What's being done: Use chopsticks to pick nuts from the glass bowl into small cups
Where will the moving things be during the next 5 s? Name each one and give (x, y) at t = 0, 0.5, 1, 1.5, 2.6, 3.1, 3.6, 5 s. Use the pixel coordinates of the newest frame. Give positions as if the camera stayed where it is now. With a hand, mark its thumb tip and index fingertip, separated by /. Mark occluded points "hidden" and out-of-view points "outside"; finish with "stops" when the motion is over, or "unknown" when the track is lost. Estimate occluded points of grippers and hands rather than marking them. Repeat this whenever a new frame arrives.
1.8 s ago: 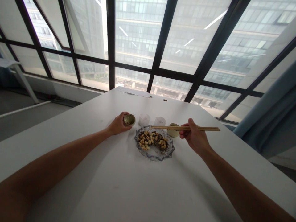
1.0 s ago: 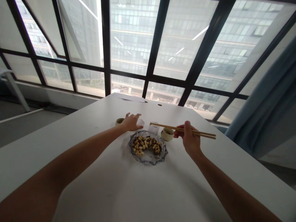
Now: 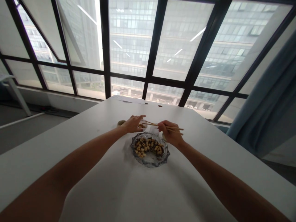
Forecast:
wooden chopsticks: (163, 126) (171, 141) (170, 143) (173, 138) (166, 144) (168, 154) (172, 148) (181, 144)
small green ceramic cup: (121, 123) (121, 123) (124, 126) (125, 127) (125, 127) (124, 127) (125, 126) (126, 129)
left hand: (142, 130)/(146, 116) (133, 128)/(130, 118) (130, 130)/(124, 120) (130, 130)/(124, 121) (130, 130)/(124, 121) (130, 130)/(124, 121) (130, 130)/(125, 121) (130, 134)/(127, 123)
right hand: (159, 123)/(159, 128) (169, 129)/(167, 140) (165, 132)/(164, 144) (165, 132)/(164, 140) (157, 139)/(159, 149) (154, 151)/(157, 158) (158, 143)/(164, 154) (166, 138)/(166, 141)

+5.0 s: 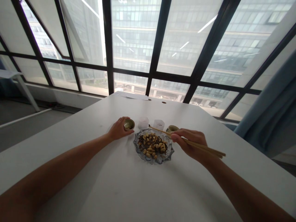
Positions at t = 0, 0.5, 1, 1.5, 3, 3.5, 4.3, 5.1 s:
wooden chopsticks: (187, 142) (192, 132) (199, 124) (202, 122) (191, 137) (187, 130) (185, 128) (192, 144)
left hand: (134, 130)/(131, 119) (132, 127)/(127, 118) (153, 124)/(150, 114) (158, 127)/(160, 114) (150, 121)/(151, 118) (133, 122)/(129, 115) (134, 127)/(128, 117) (135, 127)/(129, 118)
right hand: (171, 135)/(171, 139) (179, 126)/(177, 132) (189, 117)/(187, 125) (191, 116)/(189, 124) (181, 125)/(183, 139) (179, 122)/(176, 131) (185, 117)/(182, 127) (176, 135)/(179, 141)

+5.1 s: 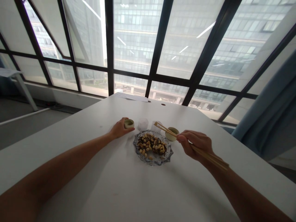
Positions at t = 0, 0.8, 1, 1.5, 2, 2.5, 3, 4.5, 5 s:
wooden chopsticks: (191, 146) (191, 138) (186, 140) (164, 123) (176, 134) (189, 129) (189, 122) (160, 103) hidden
right hand: (175, 137)/(178, 142) (181, 129)/(180, 139) (177, 130)/(174, 141) (157, 116)/(156, 125) (165, 128)/(168, 138) (181, 120)/(180, 132) (184, 112)/(181, 124) (161, 98)/(159, 100) unknown

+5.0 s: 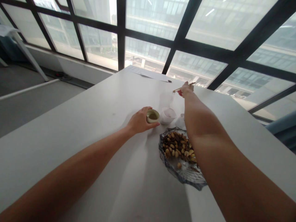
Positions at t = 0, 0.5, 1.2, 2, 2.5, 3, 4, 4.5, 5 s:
wooden chopsticks: hidden hidden (238, 128) (226, 166) (225, 156) (238, 164) (246, 163) (235, 165) (235, 177)
small green ceramic cup: (153, 117) (155, 122) (170, 136) (175, 132) (170, 129) (178, 131) (178, 131) (168, 129) (168, 131)
left hand: (158, 124)/(153, 109) (158, 124)/(152, 109) (155, 121)/(149, 108) (153, 125)/(151, 109) (154, 118)/(147, 103) (166, 119)/(175, 105) (160, 117)/(158, 107) (153, 116)/(146, 104) (153, 118)/(144, 107)

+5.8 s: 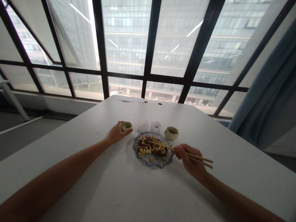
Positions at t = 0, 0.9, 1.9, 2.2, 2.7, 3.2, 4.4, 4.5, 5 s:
wooden chopsticks: (180, 152) (178, 155) (179, 152) (180, 152) (180, 150) (183, 150) (187, 150) (187, 149) (196, 133)
left hand: (132, 129)/(125, 123) (132, 129)/(126, 123) (132, 129)/(126, 123) (132, 129)/(126, 123) (132, 129)/(126, 123) (132, 129)/(125, 123) (134, 136)/(130, 123) (134, 134)/(129, 123) (143, 124)/(138, 113)
right hand: (177, 146)/(174, 153) (172, 153)/(170, 154) (174, 146)/(172, 153) (175, 145)/(172, 152) (177, 143)/(174, 149) (181, 142)/(176, 148) (187, 147)/(179, 149) (187, 142)/(179, 146) (203, 126)/(193, 133)

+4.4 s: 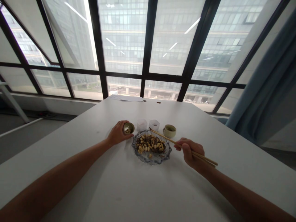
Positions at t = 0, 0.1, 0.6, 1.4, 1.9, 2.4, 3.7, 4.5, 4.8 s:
wooden chopsticks: (184, 147) (184, 146) (193, 131) (183, 135) (186, 141) (181, 133) (184, 143) (183, 156) (183, 152)
left hand: (133, 134)/(129, 123) (133, 133)/(128, 122) (142, 123)/(137, 112) (156, 129)/(159, 115) (149, 124)/(147, 119) (129, 127)/(126, 120) (131, 129)/(124, 119) (132, 132)/(127, 121) (132, 134)/(128, 121)
right hand: (183, 144)/(177, 146) (184, 140)/(177, 143) (198, 124)/(189, 130) (181, 130)/(178, 133) (179, 127)/(179, 142) (175, 125)/(173, 134) (190, 134)/(183, 142) (180, 155)/(174, 151) (178, 147)/(175, 148)

